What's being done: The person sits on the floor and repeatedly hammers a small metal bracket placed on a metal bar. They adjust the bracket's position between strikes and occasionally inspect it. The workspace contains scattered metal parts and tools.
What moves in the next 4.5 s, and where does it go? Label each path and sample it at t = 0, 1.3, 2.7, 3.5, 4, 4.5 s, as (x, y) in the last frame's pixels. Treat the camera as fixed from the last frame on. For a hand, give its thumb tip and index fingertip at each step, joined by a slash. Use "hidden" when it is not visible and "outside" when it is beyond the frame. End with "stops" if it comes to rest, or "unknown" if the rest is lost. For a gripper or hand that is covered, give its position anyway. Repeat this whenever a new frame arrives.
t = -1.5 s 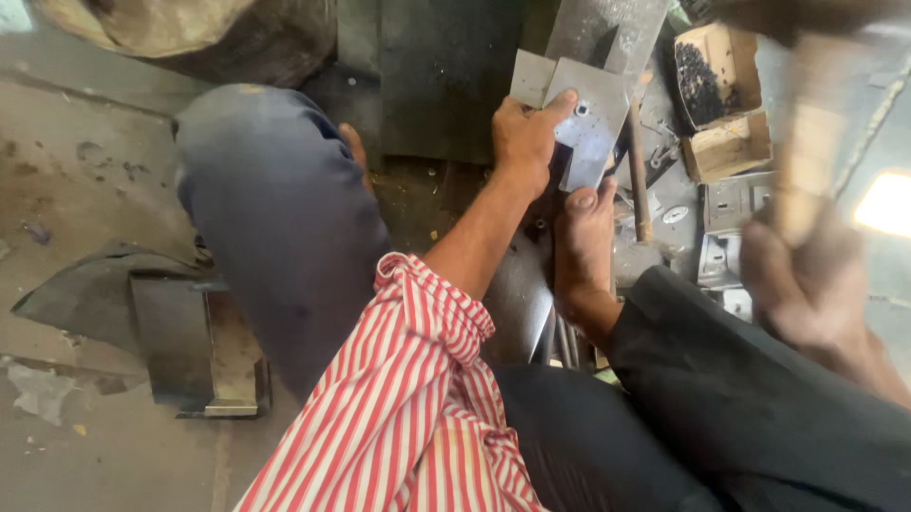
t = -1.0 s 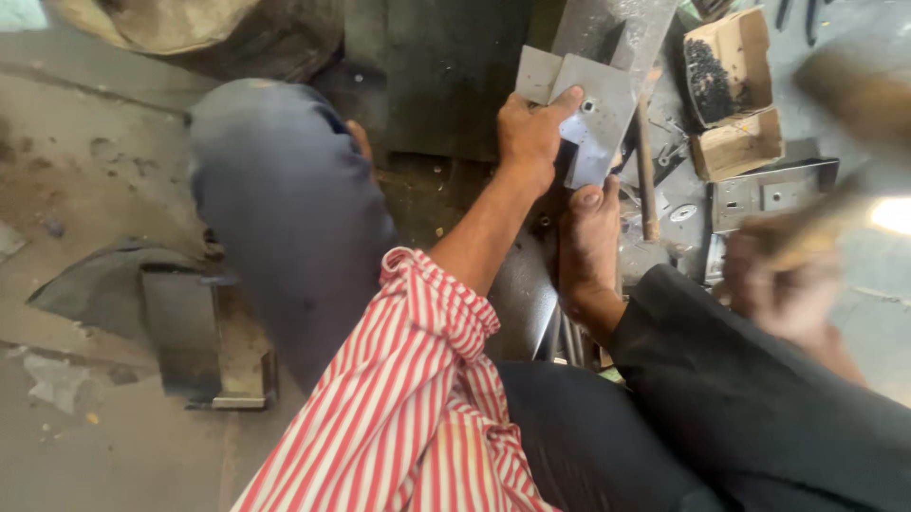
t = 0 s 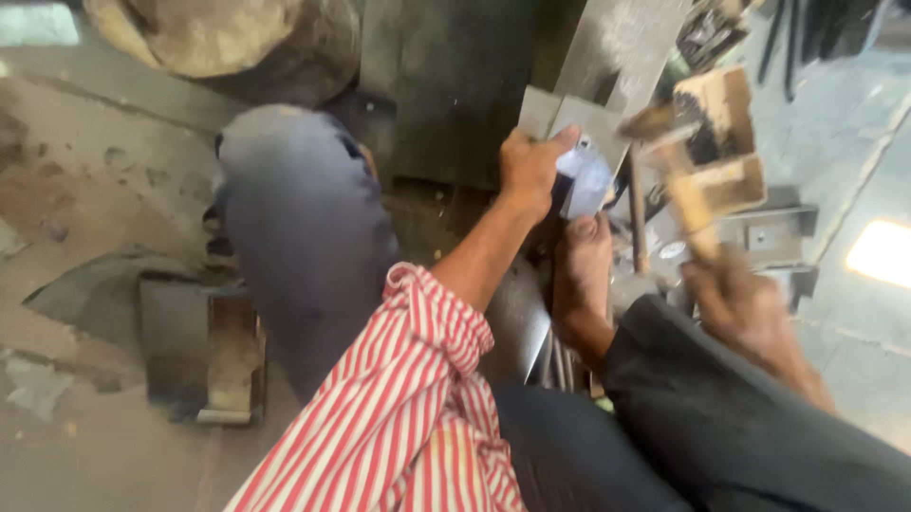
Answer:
ball-peen hammer with wooden handle: (686, 199) (650, 207) (672, 143) (655, 116) (680, 129) (684, 210)
flat metal bracket with square hole: (581, 142) (577, 139) (595, 223) (577, 143) (581, 137) (590, 136)
left hand: (574, 126)/(553, 123) (571, 125)/(552, 120) (556, 123)/(596, 174) (592, 152)/(577, 116) (584, 125)/(570, 126) (593, 123)/(572, 126)
right hand: (692, 272)/(696, 261) (664, 274)/(678, 274) (637, 199)/(654, 186) (621, 157)/(642, 170) (647, 191)/(665, 186) (679, 269)/(702, 218)

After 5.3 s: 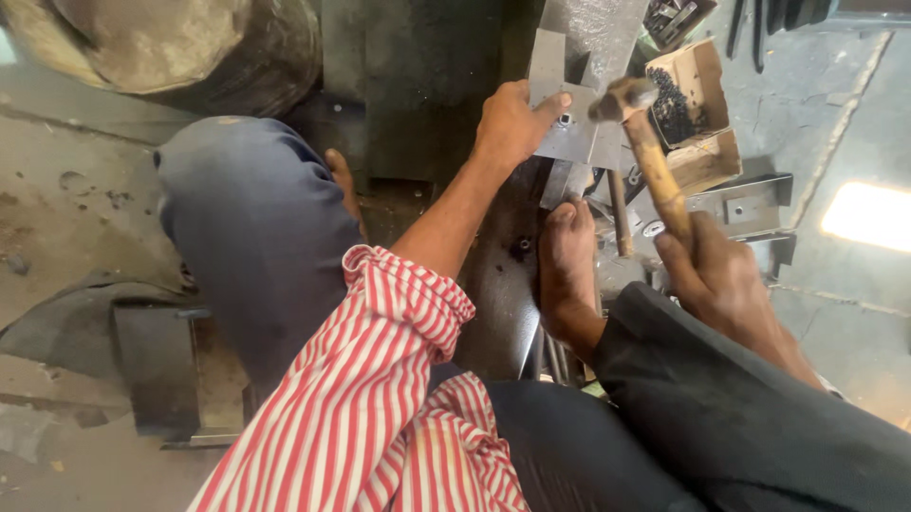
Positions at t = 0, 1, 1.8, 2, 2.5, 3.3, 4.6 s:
ball-peen hammer with wooden handle: (659, 174) (666, 175) (833, 203) (748, 136) (846, 231) (828, 242) (674, 165)
right hand: (673, 241)/(685, 237) (669, 234)/(687, 224) (702, 228)/(713, 208) (723, 232)/(731, 237) (777, 241)/(761, 232) (765, 238)/(736, 252) (686, 213)/(696, 214)

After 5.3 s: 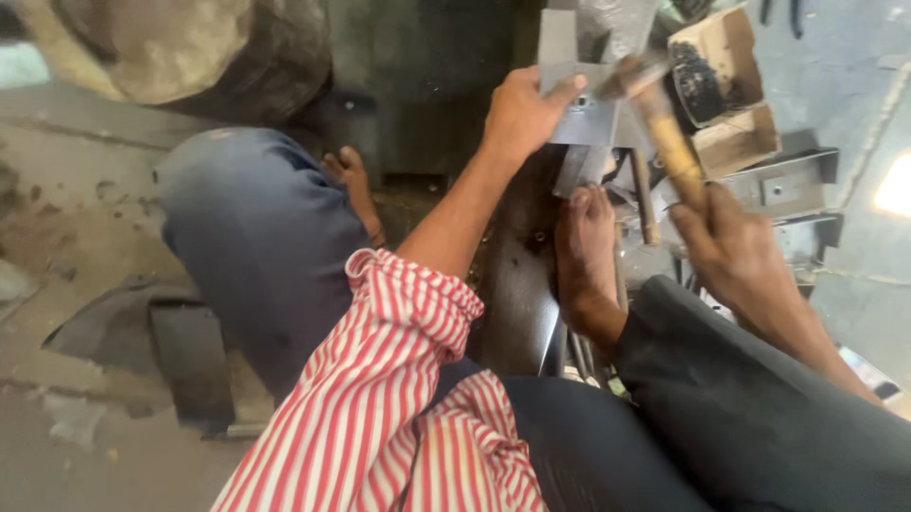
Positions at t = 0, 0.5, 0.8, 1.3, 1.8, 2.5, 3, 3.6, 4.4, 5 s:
ball-peen hammer with wooden handle: (675, 154) (714, 177) (669, 172) (666, 161) (665, 205) (568, 345) stops
flat metal bracket with square hole: (581, 100) (590, 110) (580, 107) (588, 102) (605, 97) (683, 222) (755, 197) stops
bent metal bracket with rough punched hole: hidden (779, 249) (779, 249) (779, 249) (779, 249) (779, 249) (779, 249) (779, 249) (801, 235) (721, 131)
left hand: (583, 71)/(565, 76) (548, 118)/(597, 92) (553, 103)/(556, 63) (572, 92)/(559, 88) (585, 88)/(580, 88) (683, 211)/(678, 173) (534, 150)/(531, 127) (535, 137)/(537, 120) (555, 135)/(559, 117) (754, 148)/(666, 71)
right hand: (686, 205)/(699, 204) (701, 230)/(706, 230) (679, 233)/(713, 179) (680, 223)/(706, 170) (609, 216)/(612, 200) (667, 234)/(663, 228) (740, 227)/(757, 233) (755, 240)/(750, 235) (819, 241)/(818, 254) (785, 198)/(795, 186)

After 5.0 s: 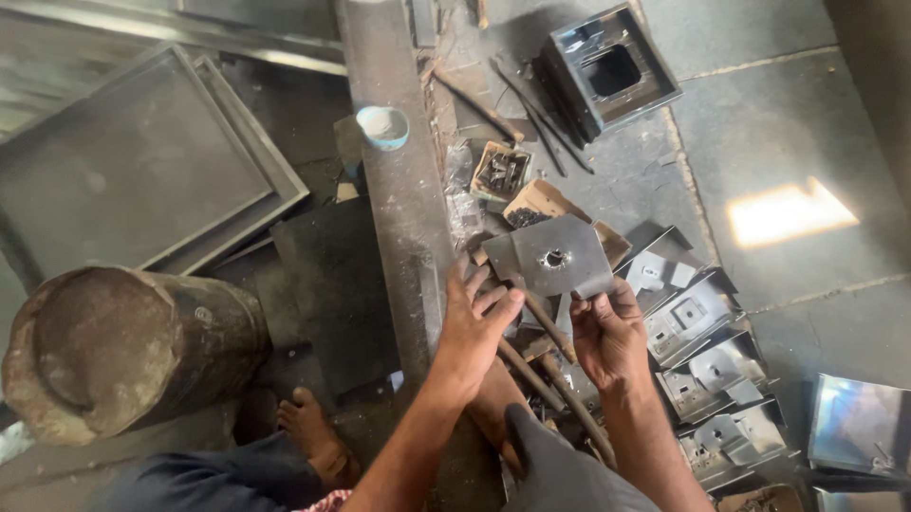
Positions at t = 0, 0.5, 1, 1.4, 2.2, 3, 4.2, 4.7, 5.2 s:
ball-peen hammer with wooden handle: (560, 482) (560, 482) (560, 482) (560, 482) (560, 482) (560, 482) (560, 482) (558, 427) (556, 365)
bent metal bracket with rough punched hole: (552, 259) (461, 293) (382, 323) (389, 338) (435, 336) (463, 321) (449, 317) (442, 269) (435, 224)
thin steel punch: hidden hidden hidden hidden hidden (412, 354) (480, 309) hidden hidden
left hand: (520, 294)/(464, 258) (451, 296)/(448, 279) (368, 313)/(377, 303) (381, 330)/(389, 323) (392, 327)/(412, 325) (402, 323)/(412, 323) (393, 311)/(409, 314) (406, 208)/(394, 206) (413, 228)/(401, 199)
right hand: (603, 295)/(603, 284) (532, 352)/(511, 330) (537, 436)/(559, 448) (559, 419)/(565, 412) (468, 380)/(470, 364) (414, 360)/(424, 355) (490, 316)/(501, 316) (563, 381)/(570, 380) (564, 398)/(571, 394)

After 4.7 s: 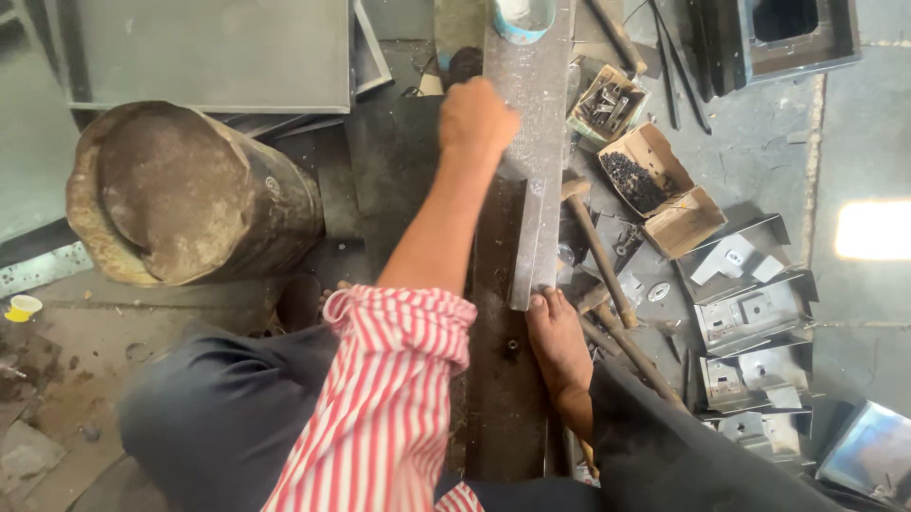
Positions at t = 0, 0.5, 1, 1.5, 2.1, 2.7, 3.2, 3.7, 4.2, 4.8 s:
ball-peen hammer with wooden handle: (582, 383) (608, 322) (639, 247) (578, 193) (566, 191) (602, 140) (633, 149) (574, 152) (633, 101) (534, 158)
bent metal bracket with rough punched hole: (505, 190) (519, 136) (492, 114) (491, 123) (493, 127) (493, 126) (490, 125) (489, 132) (494, 125) (498, 129)
left hand: (503, 109)/(487, 103) (505, 134)/(505, 96) (474, 119)/(481, 118) (473, 118)/(470, 119) (474, 123)/(460, 121) (470, 122)/(461, 119) (464, 125)/(456, 123) (469, 121)/(458, 118) (455, 123)/(457, 116) (456, 116)/(442, 114)
right hand: (592, 335)/(598, 336) (590, 351)/(597, 349) (626, 305)/(625, 299) (597, 245)/(602, 240) (589, 238)/(599, 240) (600, 202)/(602, 222) (600, 214)/(600, 221) (586, 211)/(595, 218) (615, 186)/(609, 196) (570, 198)/(575, 188)

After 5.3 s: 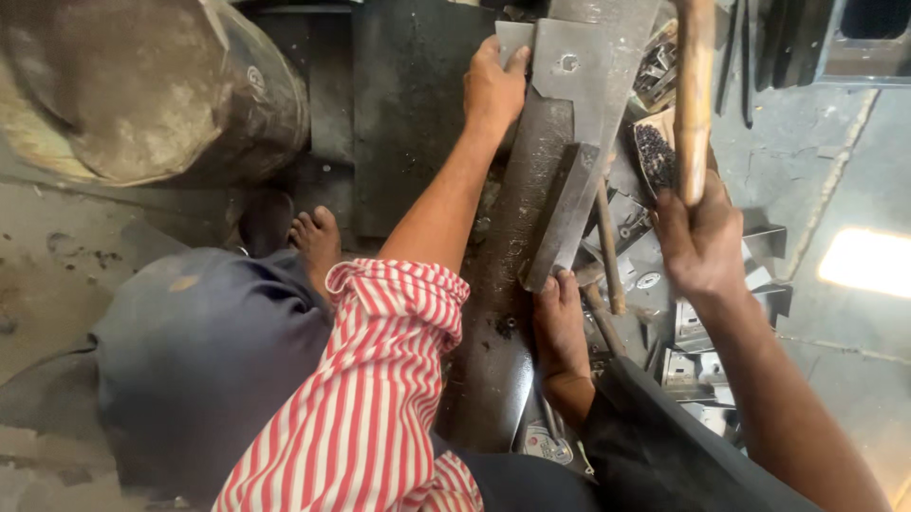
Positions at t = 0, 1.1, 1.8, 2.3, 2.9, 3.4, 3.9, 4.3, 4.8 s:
ball-peen hammer with wooden handle: (692, 121) (674, 157) hidden hidden hidden hidden hidden hidden hidden
bent metal bracket with rough punched hole: (567, 65) (576, 70) (570, 109) (616, 140) (630, 178) (629, 186) (619, 190) (618, 199) (596, 206)
left hand: (529, 55)/(509, 46) (530, 49)/(506, 42) (534, 118)/(507, 84) (582, 129)/(584, 104) (610, 170)/(598, 143) (608, 179)/(584, 149) (594, 180)/(567, 154) (588, 188)/(579, 166) (570, 192)/(565, 184)
right hand: (670, 195)/(675, 194) (659, 224)/(667, 234) (579, 298)/(583, 289) (699, 224)/(695, 190) (658, 216)/(653, 207) (654, 223)/(651, 223) (642, 224)/(639, 223) (658, 223)/(652, 210) (645, 218)/(633, 208)

